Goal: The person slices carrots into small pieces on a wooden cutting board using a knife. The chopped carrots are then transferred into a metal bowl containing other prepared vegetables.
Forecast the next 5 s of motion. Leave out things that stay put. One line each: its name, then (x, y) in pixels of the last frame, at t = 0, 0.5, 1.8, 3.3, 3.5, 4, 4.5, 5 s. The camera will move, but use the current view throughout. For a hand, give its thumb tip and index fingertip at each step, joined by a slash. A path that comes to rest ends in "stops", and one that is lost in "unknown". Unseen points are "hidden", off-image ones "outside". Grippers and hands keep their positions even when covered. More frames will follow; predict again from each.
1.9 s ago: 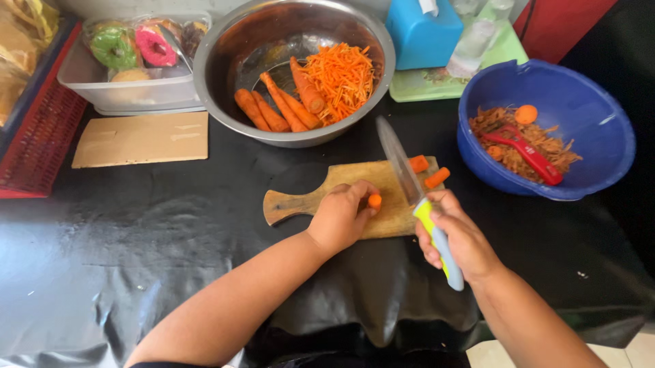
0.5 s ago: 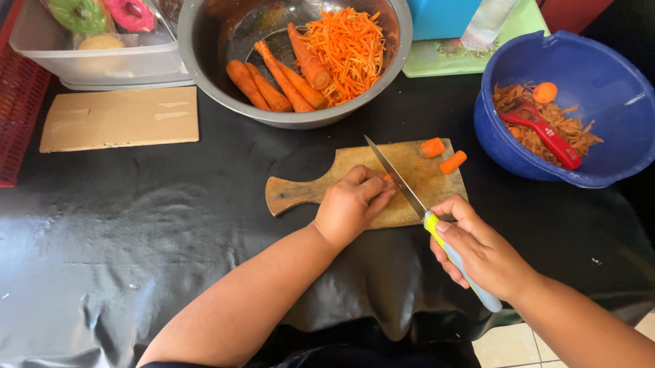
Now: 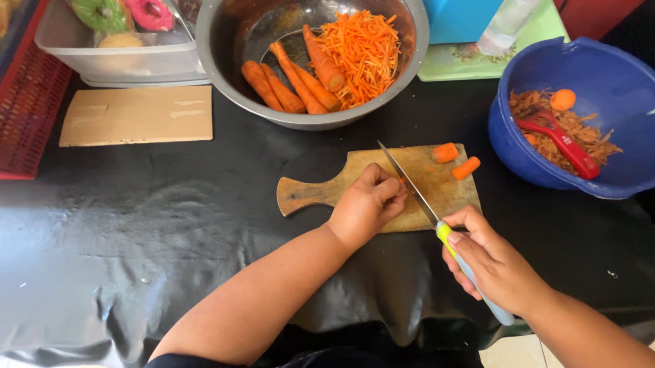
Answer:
knife with grey and lime handle: (442, 229) (433, 215) (455, 241) (441, 232) (436, 228) (455, 239) (457, 242) (443, 226)
right hand: (451, 235)/(439, 230) (439, 221)/(431, 221) (468, 244)/(458, 245) (448, 235)/(443, 242) (441, 230)/(435, 237) (468, 242)/(457, 245) (469, 245)/(458, 249) (452, 228)/(444, 234)

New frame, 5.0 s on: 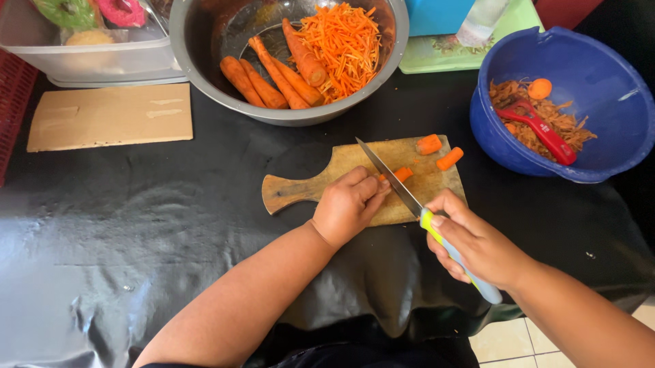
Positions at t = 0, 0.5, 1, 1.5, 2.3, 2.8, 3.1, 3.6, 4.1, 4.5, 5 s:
knife with grey and lime handle: (426, 218) (425, 220) (424, 223) (433, 234) (439, 232) (438, 232) (438, 232) (423, 216) (416, 211) (414, 215) (421, 227)
right hand: (434, 219)/(427, 226) (432, 221)/(426, 228) (431, 225)/(426, 231) (440, 236)/(433, 243) (448, 235)/(440, 238) (448, 236)/(435, 237) (446, 236)/(435, 238) (428, 216)/(425, 224) (420, 213)/(418, 220) (417, 216)/(416, 223) (427, 230)/(422, 238)

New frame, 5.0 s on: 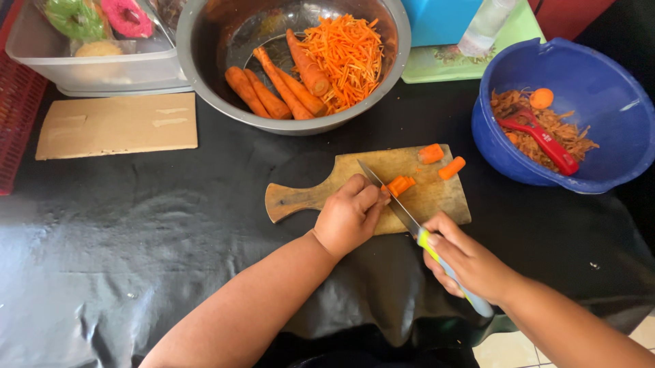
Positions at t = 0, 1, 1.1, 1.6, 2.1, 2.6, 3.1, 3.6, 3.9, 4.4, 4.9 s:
knife with grey and lime handle: (423, 236) (432, 237) (431, 236) (432, 235) (424, 225) (419, 223) (445, 211) (444, 148) (431, 166) (411, 175) (396, 181)
short peeled carrot piece: (385, 190) (386, 192) (385, 192) (386, 191) (386, 191) (389, 193) (385, 194) (400, 160) (398, 153) (386, 162) (379, 164)
thick carrot end chunk: (431, 154) (431, 154) (431, 154) (431, 154) (431, 154) (431, 154) (421, 138) (402, 99) stops
left hand: (386, 200)/(378, 202) (386, 201)/(378, 202) (386, 199)/(378, 202) (384, 201)/(384, 197) (385, 200)/(382, 197) (386, 205)/(385, 202) (386, 203)/(385, 180) (387, 151)/(397, 149) (384, 144)/(398, 138) (373, 153)/(383, 145) (370, 163)/(375, 151)
right hand: (428, 238)/(424, 247) (439, 240)/(432, 246) (437, 239)/(431, 245) (437, 236)/(435, 245) (429, 229)/(426, 234) (422, 226)/(418, 229) (458, 214)/(444, 211) (460, 161)/(416, 145) (458, 167)/(408, 158) (433, 176)/(394, 165) (408, 191)/(388, 161)

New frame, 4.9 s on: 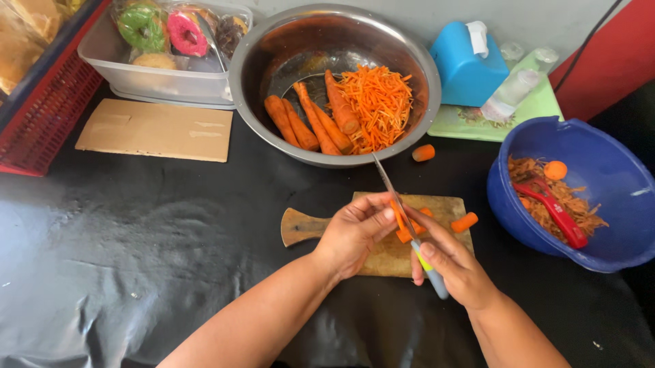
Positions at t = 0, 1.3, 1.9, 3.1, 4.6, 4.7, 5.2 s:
knife with grey and lime handle: (412, 233) (420, 242) (418, 239) (402, 225) (404, 219) (405, 219) (409, 224)
short peeled carrot piece: (397, 213) (402, 224) (403, 225) (398, 224) (402, 220) (400, 220) (386, 219)
left hand: (389, 210)/(395, 199) (395, 219)/(398, 213) (395, 220)/(396, 217) (392, 218)/(402, 218) (400, 230)/(405, 223) (394, 224)/(401, 217) (394, 221)/(391, 216)
right hand: (424, 246)/(406, 211) (438, 251)/(401, 219) (435, 248)/(400, 222) (409, 242)/(402, 209) (411, 237)/(403, 210) (412, 237)/(408, 211) (421, 230)/(401, 219)

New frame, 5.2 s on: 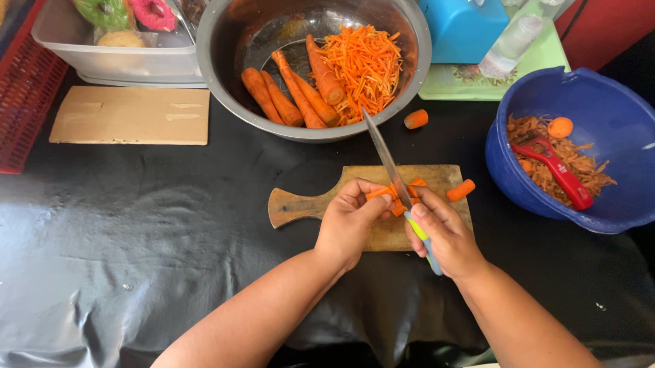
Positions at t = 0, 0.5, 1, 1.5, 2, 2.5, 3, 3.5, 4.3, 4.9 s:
knife with grey and lime handle: (404, 199) (385, 205) (456, 171) (466, 161) (474, 160) stops
short peeled carrot piece: (380, 195) (387, 186) (373, 178) (386, 190) (403, 196) (405, 199) (417, 197) (415, 198) (402, 182) (419, 183)
left hand: (388, 197)/(385, 192) (368, 185)/(383, 175) (377, 181)/(378, 172) (381, 190)/(383, 181) (396, 198)/(397, 186) (407, 217)/(404, 189) (424, 217)/(417, 189) (416, 206)/(419, 184) (398, 191)/(403, 173) (408, 200)/(420, 176)
right hand: (417, 206)/(395, 195) (394, 224)/(396, 179) (469, 180)/(448, 150) (479, 168)/(457, 142) (487, 168)/(465, 141) (486, 167)/(464, 142) stops

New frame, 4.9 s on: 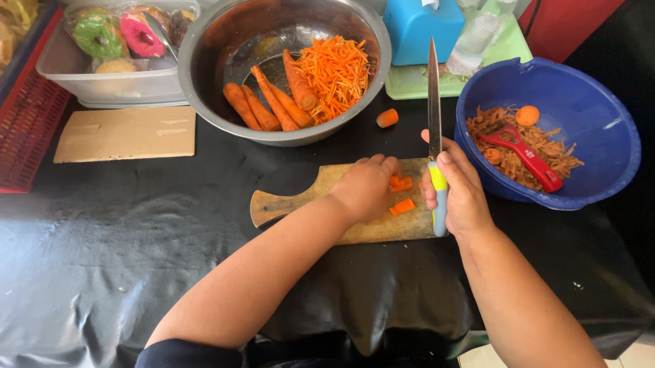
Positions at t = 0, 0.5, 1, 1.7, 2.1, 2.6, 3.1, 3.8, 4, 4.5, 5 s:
knife with grey and lime handle: (435, 150) (438, 150) (435, 152) (421, 167) (421, 243) (424, 249) (407, 249) (402, 257) stops
short peeled carrot piece: (394, 180) (390, 158) (367, 192) (367, 199) (363, 198) (362, 200) (362, 201) (363, 206) (364, 206) stops
left hand: (384, 197)/(394, 173) (391, 165)/(388, 155) (362, 202)/(367, 185) (360, 200)/(371, 192) (370, 209)/(361, 175) (362, 217)/(358, 181) (355, 214)/(363, 181) (360, 218)/(360, 199) (360, 220)/(361, 205) (366, 217)/(364, 206) (365, 215)/(365, 203)
right hand: (443, 154)/(424, 138) (445, 153)/(426, 136) (443, 154)/(423, 138) (423, 167)/(412, 157) (423, 244)/(416, 245) (429, 249)/(417, 244) (408, 255)/(397, 243) (404, 261)/(395, 245) (403, 263)/(395, 245) (404, 261)/(394, 246) (407, 256)/(398, 246)

